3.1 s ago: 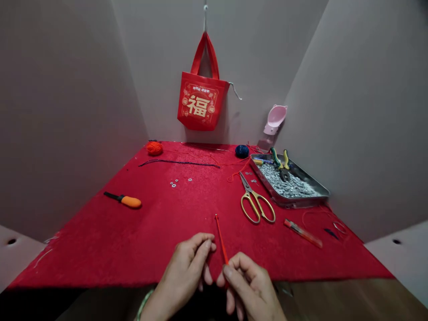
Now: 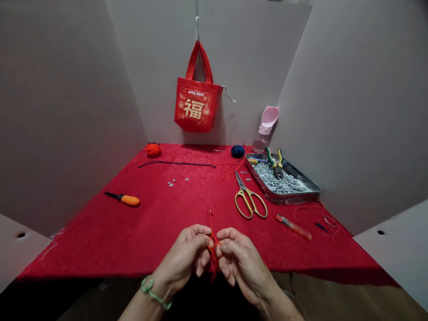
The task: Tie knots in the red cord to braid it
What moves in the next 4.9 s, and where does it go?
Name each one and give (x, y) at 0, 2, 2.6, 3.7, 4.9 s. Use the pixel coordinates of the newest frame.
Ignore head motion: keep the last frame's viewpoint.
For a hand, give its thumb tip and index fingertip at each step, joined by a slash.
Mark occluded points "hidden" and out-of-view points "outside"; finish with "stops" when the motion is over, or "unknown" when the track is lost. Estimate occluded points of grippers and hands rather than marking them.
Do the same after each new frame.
red cord: (213, 250) (217, 260) (211, 248) (216, 246) (216, 245)
left hand: (211, 238)/(212, 231) (219, 234)/(212, 239) (211, 233)/(211, 243) (217, 236)/(217, 237) (211, 241)/(212, 240)

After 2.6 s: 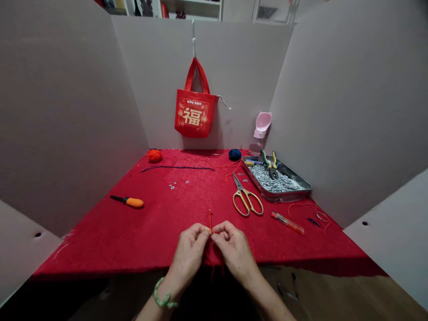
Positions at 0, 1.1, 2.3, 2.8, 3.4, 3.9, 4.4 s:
right hand: (213, 233)/(214, 235) (214, 237)/(217, 248) (224, 246)/(219, 251) (224, 250)/(219, 257) (221, 232)/(219, 228) (216, 236)/(215, 237) (219, 238)/(219, 238)

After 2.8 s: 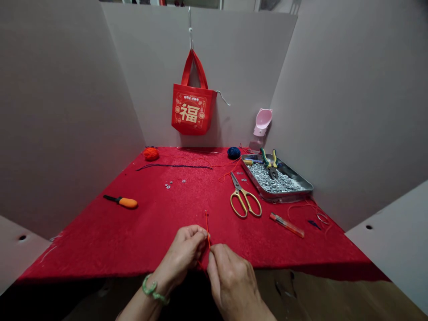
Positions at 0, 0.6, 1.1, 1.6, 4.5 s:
red cord: (209, 244) (211, 246) (208, 244) (209, 245) (206, 258)
right hand: (217, 255)/(212, 262) (216, 236)/(214, 231) (211, 239)/(210, 240) (213, 242)/(213, 242) (220, 242)/(216, 228)

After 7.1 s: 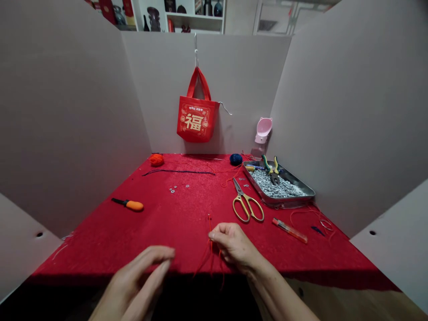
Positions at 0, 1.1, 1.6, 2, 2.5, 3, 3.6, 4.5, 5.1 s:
left hand: (177, 257)/(181, 247) (215, 233)/(213, 246) (213, 232)/(210, 242) (215, 232)/(210, 243) (212, 233)/(211, 244) (210, 237)/(209, 247) (207, 239)/(206, 246) unknown
right hand: (209, 233)/(216, 240) (213, 239)/(217, 249) (214, 276)/(210, 280) unknown

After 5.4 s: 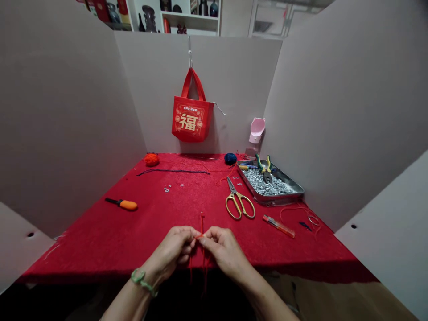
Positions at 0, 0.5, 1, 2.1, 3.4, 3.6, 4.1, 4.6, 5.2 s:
red cord: (203, 248) (203, 250) (198, 257) (201, 250) (199, 248) (200, 247) (198, 255) (199, 253) (199, 251)
left hand: (196, 237)/(200, 240) (204, 232)/(200, 244) (205, 231)/(202, 239) (205, 232)/(204, 240) (199, 243)/(200, 245) (195, 248)/(204, 245) (175, 302)/(191, 291) (153, 289)/(164, 286) (199, 244)/(202, 234)
right hand: (201, 236)/(203, 246) (208, 246)/(208, 256) outside (204, 240)/(202, 236) (199, 238)/(205, 240) (200, 237)/(206, 239) (200, 235)/(209, 240) (197, 237)/(206, 242) (198, 235)/(205, 241)

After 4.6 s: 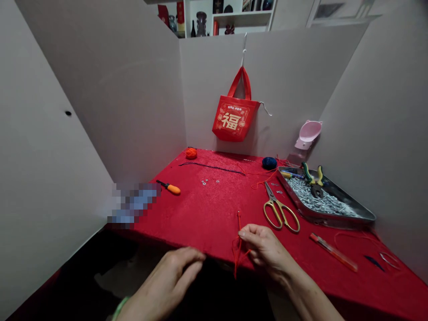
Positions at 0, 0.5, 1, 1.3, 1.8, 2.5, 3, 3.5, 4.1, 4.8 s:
left hand: (200, 263)/(207, 265) (241, 239)/(242, 231) (239, 235)/(238, 235) (234, 234)/(238, 235) (243, 231)/(238, 238) (245, 234)/(240, 240) (244, 232)/(241, 238) (244, 231)/(238, 237) (242, 230)/(239, 238) (238, 236)/(235, 241)
right hand: (239, 232)/(246, 239) (240, 230)/(244, 237) (239, 230)/(242, 240) (239, 231)/(243, 238) (238, 235)/(244, 243) (241, 240)/(248, 250) (247, 263)/(251, 274) outside (240, 238)/(239, 236) (241, 238)/(243, 238)

